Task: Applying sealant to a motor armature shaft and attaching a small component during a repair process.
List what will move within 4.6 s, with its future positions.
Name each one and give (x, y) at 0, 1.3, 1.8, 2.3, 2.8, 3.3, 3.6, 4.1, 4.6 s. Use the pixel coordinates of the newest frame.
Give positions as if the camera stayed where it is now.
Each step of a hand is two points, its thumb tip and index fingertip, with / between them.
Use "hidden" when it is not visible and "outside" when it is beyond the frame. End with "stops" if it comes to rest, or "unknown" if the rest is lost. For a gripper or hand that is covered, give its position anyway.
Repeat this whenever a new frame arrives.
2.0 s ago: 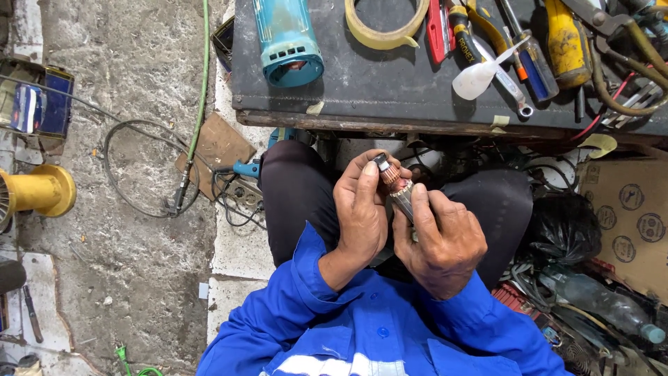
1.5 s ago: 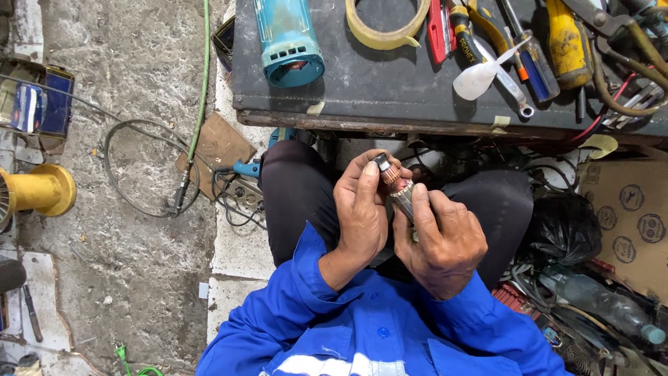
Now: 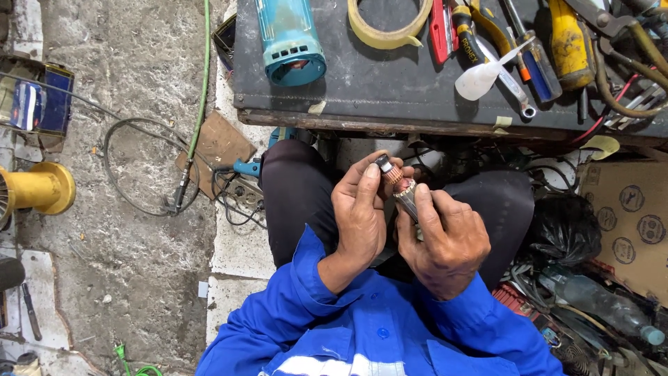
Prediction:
motor armature with end bearing: (403, 188) (438, 192) (452, 206) (453, 208) (454, 211) (459, 212) stops
left hand: (377, 168)/(387, 153) (418, 167)/(429, 150) (441, 186)/(452, 168) (448, 196)/(456, 175) (447, 205)/(455, 183) (454, 205)/(458, 182) (459, 206)/(465, 184) (466, 216)/(465, 176) (469, 219)/(467, 178)
right hand: (407, 199)/(416, 187) (427, 198)/(457, 188) (430, 221)/(469, 196) (465, 204)/(476, 182) (459, 203)/(473, 187) (467, 203)/(479, 190) (476, 204)/(485, 187) stops

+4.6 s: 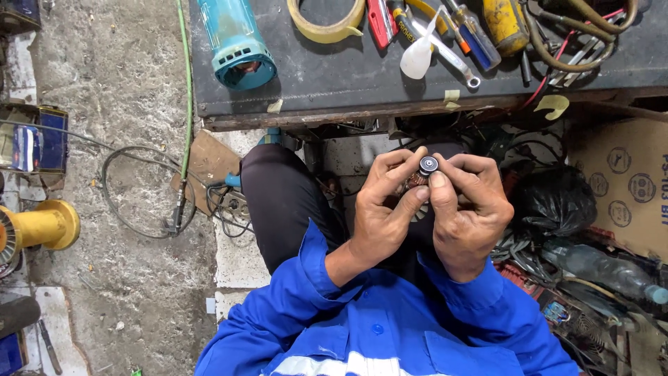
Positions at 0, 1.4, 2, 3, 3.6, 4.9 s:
motor armature with end bearing: (420, 183) (409, 222) (405, 222) (390, 189) (378, 179) (380, 178)
left hand: (425, 190)/(416, 150) (408, 211)/(396, 206) (390, 200)/(393, 192) (372, 166)/(390, 141) (371, 155)/(385, 136) (397, 183)/(387, 156)
right hand: (434, 171)/(437, 154) (423, 202)/(428, 187) (389, 234)/(393, 205) (374, 202)/(390, 184) (361, 192)/(374, 176) (402, 182)/(396, 174)

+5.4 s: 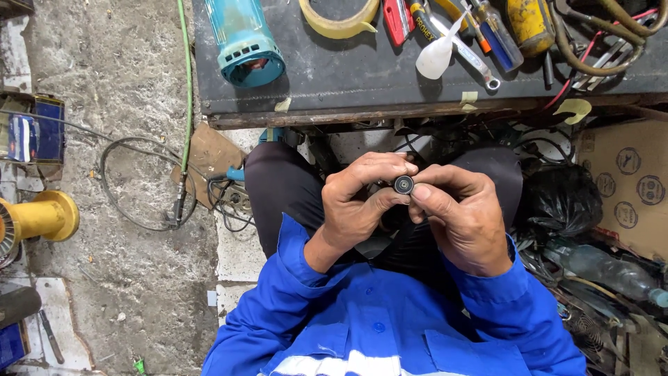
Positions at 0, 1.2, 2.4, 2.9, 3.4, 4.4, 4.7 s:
left hand: (412, 196)/(404, 168) (414, 206)/(408, 179) (407, 201)/(401, 175) (409, 205)/(404, 177) (411, 211)/(408, 188) stops
right hand: (418, 192)/(412, 183) (420, 202)/(412, 192) (414, 196)/(407, 188) (417, 194)/(406, 189) (413, 199)/(407, 197) (408, 203)/(402, 196) (407, 204)/(402, 197)

